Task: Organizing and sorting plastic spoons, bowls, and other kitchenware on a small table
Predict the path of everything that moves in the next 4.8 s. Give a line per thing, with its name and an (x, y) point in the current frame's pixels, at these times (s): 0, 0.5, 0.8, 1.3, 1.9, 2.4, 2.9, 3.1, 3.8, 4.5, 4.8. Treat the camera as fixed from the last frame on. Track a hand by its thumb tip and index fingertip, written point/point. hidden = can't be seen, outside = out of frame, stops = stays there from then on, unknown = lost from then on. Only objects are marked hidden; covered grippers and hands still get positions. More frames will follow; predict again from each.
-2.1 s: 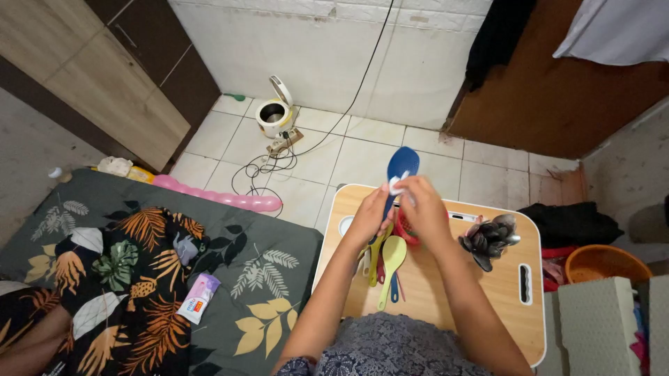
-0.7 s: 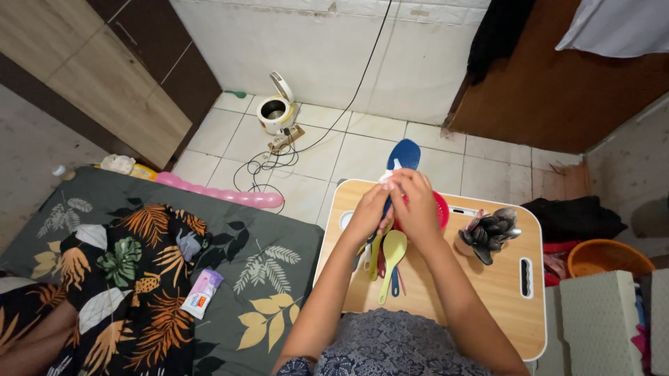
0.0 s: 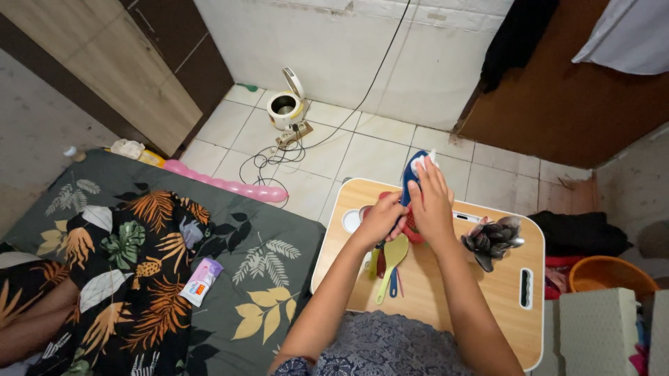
blue plastic rice paddle: (408, 194) (407, 195) (394, 183) (393, 182) (399, 186) (399, 184) (396, 181) (401, 184) (386, 173) (389, 168) (376, 170)
white wet wipe: (422, 163) (422, 163) (397, 180) (399, 178) (405, 169) (406, 169) (398, 173) (414, 164) (385, 193) (390, 196) (384, 211)
left hand: (407, 208)/(415, 199) (408, 206)/(416, 202) (395, 193)/(404, 190) (393, 191)/(401, 187) (397, 191)/(404, 192) (394, 193)/(404, 191) (388, 180)/(399, 193) (393, 179)/(404, 199) (382, 173)/(392, 170) (386, 171)/(398, 166) (373, 170)/(385, 165)
right hand: (411, 183)/(415, 163) (409, 181)/(415, 163) (399, 198)/(392, 184) (399, 199)/(394, 182) (397, 189)/(395, 170) (399, 193)/(394, 177) (393, 197)/(390, 178) (400, 187)/(403, 170) (387, 201)/(381, 195) (388, 200)/(393, 191) (379, 216)/(381, 209)

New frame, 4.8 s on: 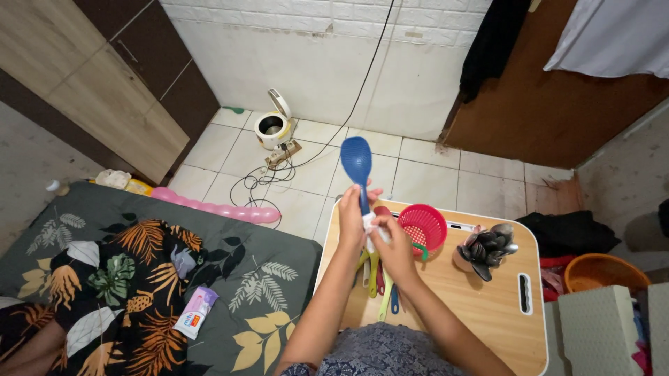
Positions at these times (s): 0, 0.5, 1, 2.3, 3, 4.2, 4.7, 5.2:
blue plastic rice paddle: (362, 187) (355, 187) (352, 185) (347, 192) (362, 193) (398, 215) (401, 216) (390, 213)
white wet wipe: (372, 227) (373, 228) (373, 227) (369, 233) (397, 211) (411, 172) (412, 178) (397, 191)
left hand: (359, 187)/(370, 182) (350, 188)/(364, 185) (348, 188)/(363, 186) (351, 188)/(335, 180) (365, 188)/(370, 180) (407, 210)/(413, 208) (406, 222)/(410, 226) (387, 196)/(400, 219)
right hand: (368, 232)/(370, 225) (366, 230)/(369, 221) (365, 231)/(367, 223) (367, 231)/(366, 224) (397, 213)/(399, 205) (419, 182)/(413, 178) (408, 185)/(413, 167) (399, 200)/(393, 190)

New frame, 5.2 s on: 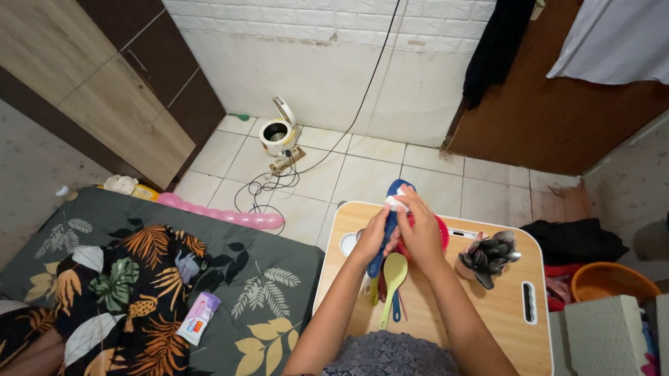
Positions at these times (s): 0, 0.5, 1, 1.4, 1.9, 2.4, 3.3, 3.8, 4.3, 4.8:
white wet wipe: (397, 200) (392, 204) (389, 204) (388, 197) (394, 196) (396, 202) (407, 190) (405, 191) stops
left hand: (388, 204)/(400, 228) (381, 197)/(393, 213) (380, 193)/(398, 202) (380, 194)/(399, 196) (384, 198)/(402, 231) (375, 196)/(392, 198) (394, 204)/(404, 228) (392, 205)/(402, 241) (381, 198)/(398, 226) (387, 202)/(404, 226)
right hand: (399, 209)/(393, 199) (386, 214)/(384, 203) (387, 217)/(382, 195) (383, 217)/(375, 194) (388, 212)/(376, 198) (392, 222)/(380, 200) (410, 199)/(413, 175) (407, 196)/(406, 177) (407, 206)/(401, 184) (407, 202)/(400, 186)

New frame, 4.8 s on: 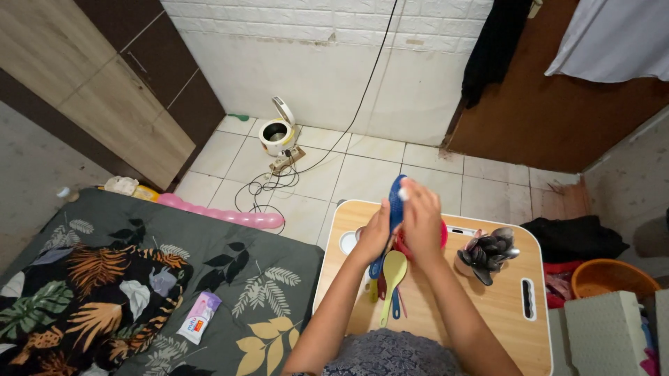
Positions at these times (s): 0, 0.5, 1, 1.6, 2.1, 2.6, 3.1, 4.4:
blue plastic rice paddle: (394, 217) (397, 211) (409, 211) (411, 213) (410, 213) (404, 210) (405, 209) (408, 214)
white wet wipe: (403, 192) (406, 201) (437, 200) (459, 186) (422, 196) (416, 197) (410, 205) (424, 194)
left hand: (388, 199)/(405, 224) (402, 205)/(407, 208) (416, 226)/(408, 208) (412, 227)/(414, 227) (405, 222)/(411, 223) (398, 224)/(402, 216) (398, 216)/(406, 219) (399, 209)/(406, 233)
right hand: (408, 200)/(401, 184) (395, 211)/(410, 184) (430, 197)/(439, 181) (457, 193)/(471, 170) (421, 205)/(415, 185) (415, 209)/(404, 191) (416, 211)/(406, 194) (421, 200)/(421, 194)

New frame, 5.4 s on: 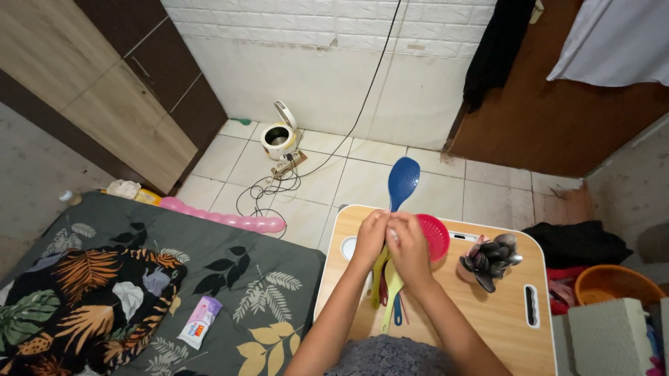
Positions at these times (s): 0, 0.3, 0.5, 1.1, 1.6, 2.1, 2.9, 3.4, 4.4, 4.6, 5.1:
blue plastic rice paddle: (395, 204) (387, 195) (384, 197) (389, 201) (392, 204) (400, 212) (406, 228) (406, 227) (397, 215) (402, 217) (403, 215)
white wet wipe: hidden hidden hidden (399, 203) (407, 201) (393, 206) (419, 184) (446, 191) (423, 183) (435, 180) (431, 180)
left hand: (390, 211)/(395, 219) (384, 207)/(393, 205) (380, 210)/(389, 205) (386, 208)/(393, 212) (397, 217)/(394, 221) (399, 230)/(398, 222) (412, 237)/(410, 218) (411, 237)/(409, 217) (404, 225)/(403, 215) (407, 228)/(409, 220) (405, 224)/(407, 233)
right hand: (387, 231)/(385, 223) (379, 244)/(378, 238) (379, 247)/(378, 243) (402, 210)/(396, 206) (410, 209)/(404, 204) (395, 214)/(389, 207) (424, 195)/(413, 184) (454, 192)/(447, 185) (423, 207)/(420, 194) (439, 196)/(434, 185) (426, 204)/(424, 192)

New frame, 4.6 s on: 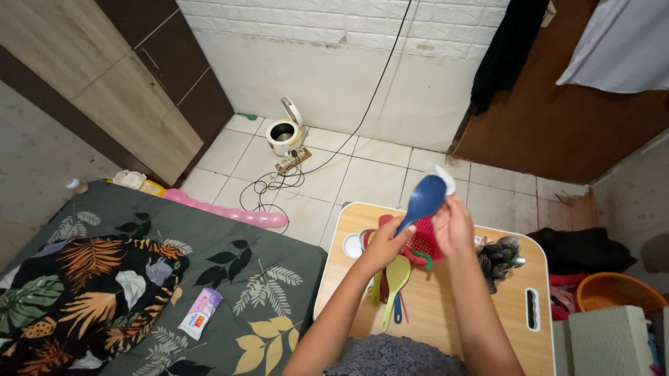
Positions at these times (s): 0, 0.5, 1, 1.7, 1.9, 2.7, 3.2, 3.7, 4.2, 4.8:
white wet wipe: (445, 181) (442, 181) (431, 185) (445, 182) (429, 194) (433, 176) (425, 177) (419, 184) stops
left hand: (415, 227)/(417, 220) (413, 224)/(415, 233) (414, 219)/(413, 234) (420, 225)/(417, 238) (416, 222)/(413, 232) (417, 223)/(420, 240) (408, 216)/(420, 228) (407, 219)/(417, 232) stops
right hand: (449, 197)/(444, 186) (436, 204)/(434, 192) (428, 204)/(426, 193) (458, 200)/(450, 194) (435, 203)/(426, 199) (438, 200)/(439, 184) (431, 201)/(434, 178) (431, 198)/(427, 181) (425, 201)/(416, 186) (436, 197)/(429, 183)

